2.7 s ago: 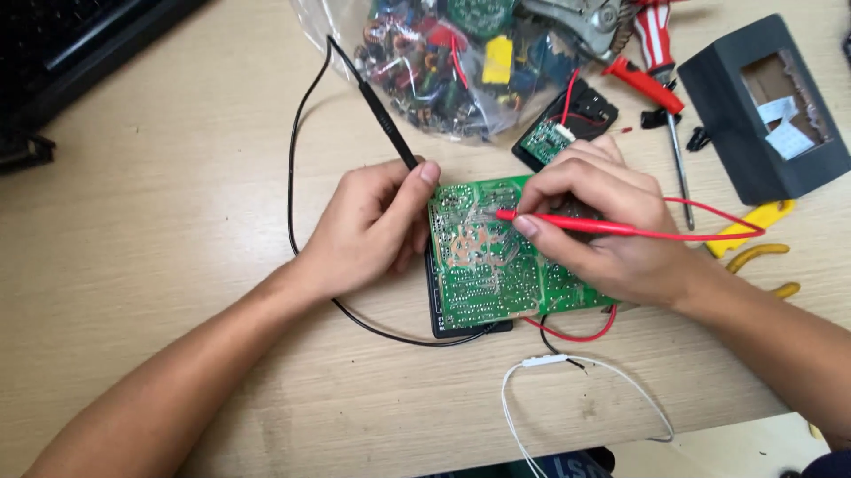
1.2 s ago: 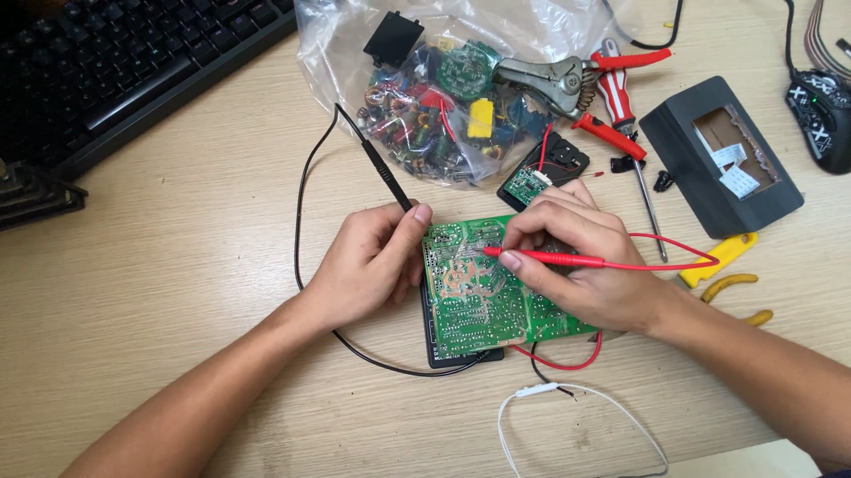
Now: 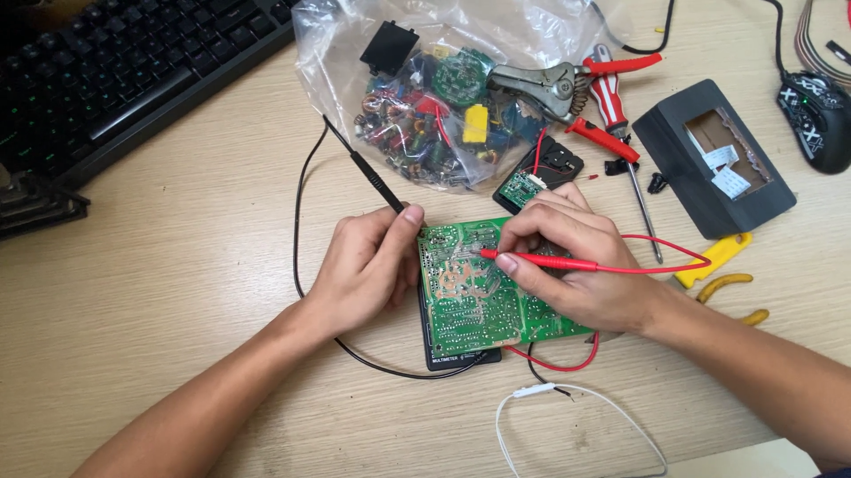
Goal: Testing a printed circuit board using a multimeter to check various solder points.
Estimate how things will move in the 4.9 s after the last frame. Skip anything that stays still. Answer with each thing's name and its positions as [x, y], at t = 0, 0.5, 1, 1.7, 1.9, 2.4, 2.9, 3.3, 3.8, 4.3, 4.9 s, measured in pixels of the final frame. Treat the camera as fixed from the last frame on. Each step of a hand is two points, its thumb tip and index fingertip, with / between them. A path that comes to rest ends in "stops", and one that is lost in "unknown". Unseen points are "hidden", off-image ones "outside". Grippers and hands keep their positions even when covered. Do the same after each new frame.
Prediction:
black multimeter probe: [378, 183] [377, 183] [378, 179] [392, 171] [389, 175] [389, 176] [384, 175] stops
left hand: [419, 208]/[408, 278] [420, 209]/[414, 274] [419, 209]/[413, 243] [407, 212]/[422, 214] [404, 211]/[422, 210] [407, 209]/[414, 204] [414, 214]/[411, 209] [411, 204]/[420, 215] [421, 211]/[424, 226] stops

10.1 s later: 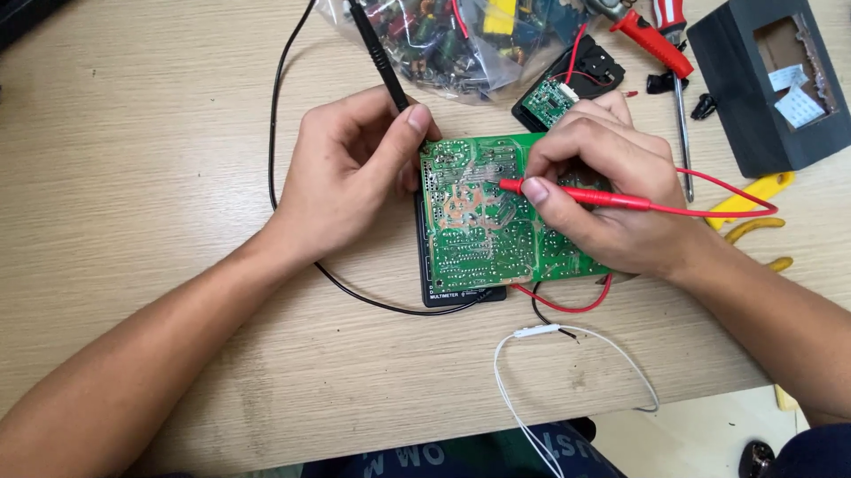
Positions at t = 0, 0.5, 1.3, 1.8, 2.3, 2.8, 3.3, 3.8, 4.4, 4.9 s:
red multimeter probe: [576, 194] [559, 187] [570, 191] stops

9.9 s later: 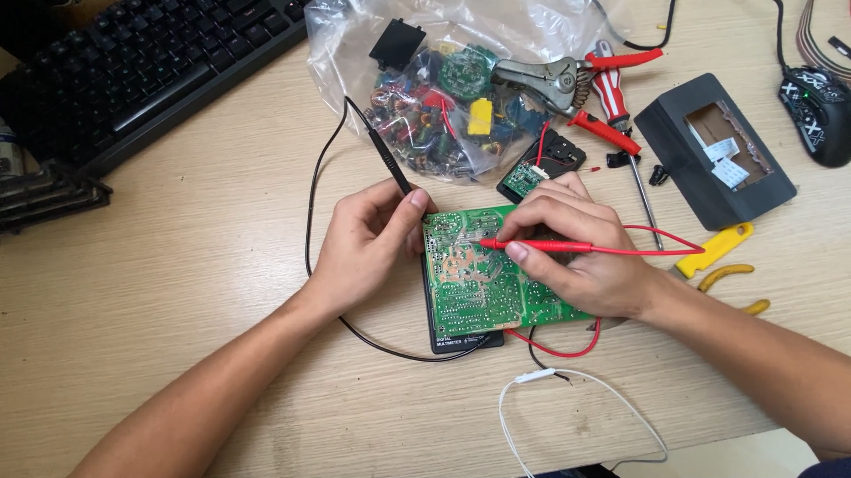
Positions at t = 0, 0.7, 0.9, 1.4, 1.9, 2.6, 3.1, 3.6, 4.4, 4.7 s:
red multimeter probe: [536, 246] [538, 244] [533, 243] [538, 245] [542, 247] [553, 243] [493, 232] [506, 231] [502, 230] [501, 226]
black multimeter probe: [391, 163] [391, 163] [392, 163] [391, 163] [391, 163] [410, 161] stops
left hand: [422, 194]/[437, 212] [423, 194]/[437, 214] [423, 193]/[437, 214] [422, 194]/[436, 215] [423, 193]/[437, 215] [423, 194]/[409, 238] [478, 271]/[478, 249] [456, 253]/[460, 231] stops
right hand: [507, 242]/[500, 237] [508, 240]/[501, 235] [504, 239]/[496, 231] [506, 241]/[499, 234] [510, 244]/[504, 240] [519, 243]/[515, 241] [517, 270]/[483, 234] unknown

